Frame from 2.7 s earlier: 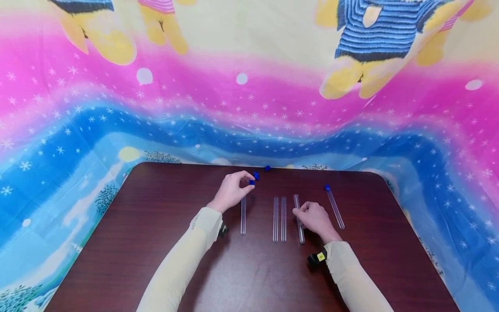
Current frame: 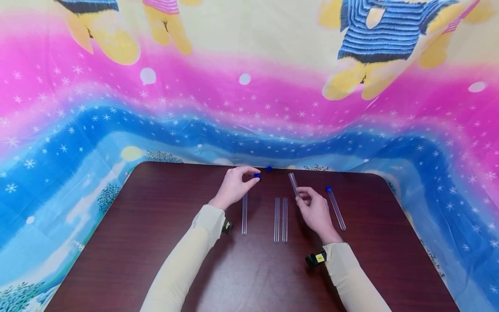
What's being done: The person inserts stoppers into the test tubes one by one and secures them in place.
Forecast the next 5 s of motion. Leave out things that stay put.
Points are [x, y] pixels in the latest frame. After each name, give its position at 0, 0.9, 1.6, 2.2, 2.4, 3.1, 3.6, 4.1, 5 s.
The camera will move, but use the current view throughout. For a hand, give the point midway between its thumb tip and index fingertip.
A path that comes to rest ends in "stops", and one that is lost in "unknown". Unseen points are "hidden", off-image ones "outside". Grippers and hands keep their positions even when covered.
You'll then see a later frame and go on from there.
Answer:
clear test tube: [299, 195] [291, 194] [286, 197] [283, 196] stops
blue stopper: [257, 176] [262, 173] [265, 174] stops
left hand: [262, 176] [267, 173] stops
right hand: [299, 194] [292, 195] [288, 196] [285, 197] stops

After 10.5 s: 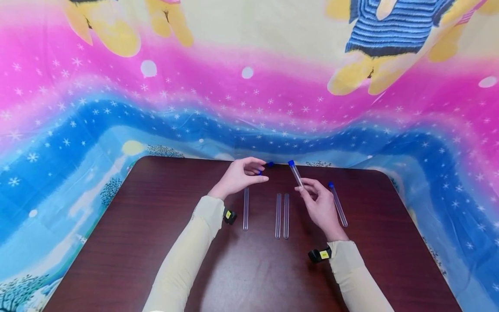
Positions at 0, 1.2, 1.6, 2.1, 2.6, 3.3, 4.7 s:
clear test tube: [301, 185] [316, 189] [318, 193] [318, 199] [318, 200] [319, 205] [319, 205]
blue stopper: [291, 163] [311, 169] [313, 172] [314, 175] [313, 177] [314, 183] [315, 185]
left hand: [269, 171] [264, 171] [263, 172] [265, 168] [266, 169] [263, 176] [260, 178]
right hand: [302, 183] [318, 188] [320, 192] [322, 196] [321, 197] [321, 203] [321, 203]

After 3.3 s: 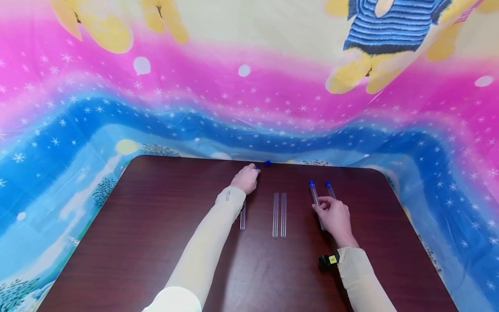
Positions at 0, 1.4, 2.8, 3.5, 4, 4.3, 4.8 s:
right hand: [319, 203] [318, 202] [323, 201] [319, 198] [309, 198] [301, 202] [291, 206]

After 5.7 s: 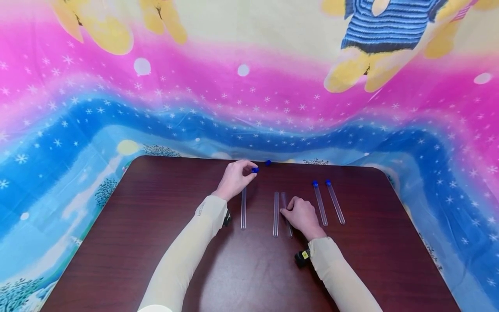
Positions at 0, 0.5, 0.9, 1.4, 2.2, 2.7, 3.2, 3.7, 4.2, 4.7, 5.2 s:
clear test tube: [287, 214] [290, 210] [290, 206] [290, 197] [285, 191] [282, 191] [281, 190] [280, 190] [281, 189] stops
blue stopper: [255, 171] [256, 170] [255, 168] [257, 166] [259, 162] [264, 163] [265, 167] [266, 169] stops
left hand: [259, 171] [260, 171] [261, 169] [262, 168] [266, 162] [269, 164] stops
right hand: [288, 211] [291, 207] [291, 202] [290, 194] [286, 191] [282, 189] [280, 189] [280, 189] [281, 187] stops

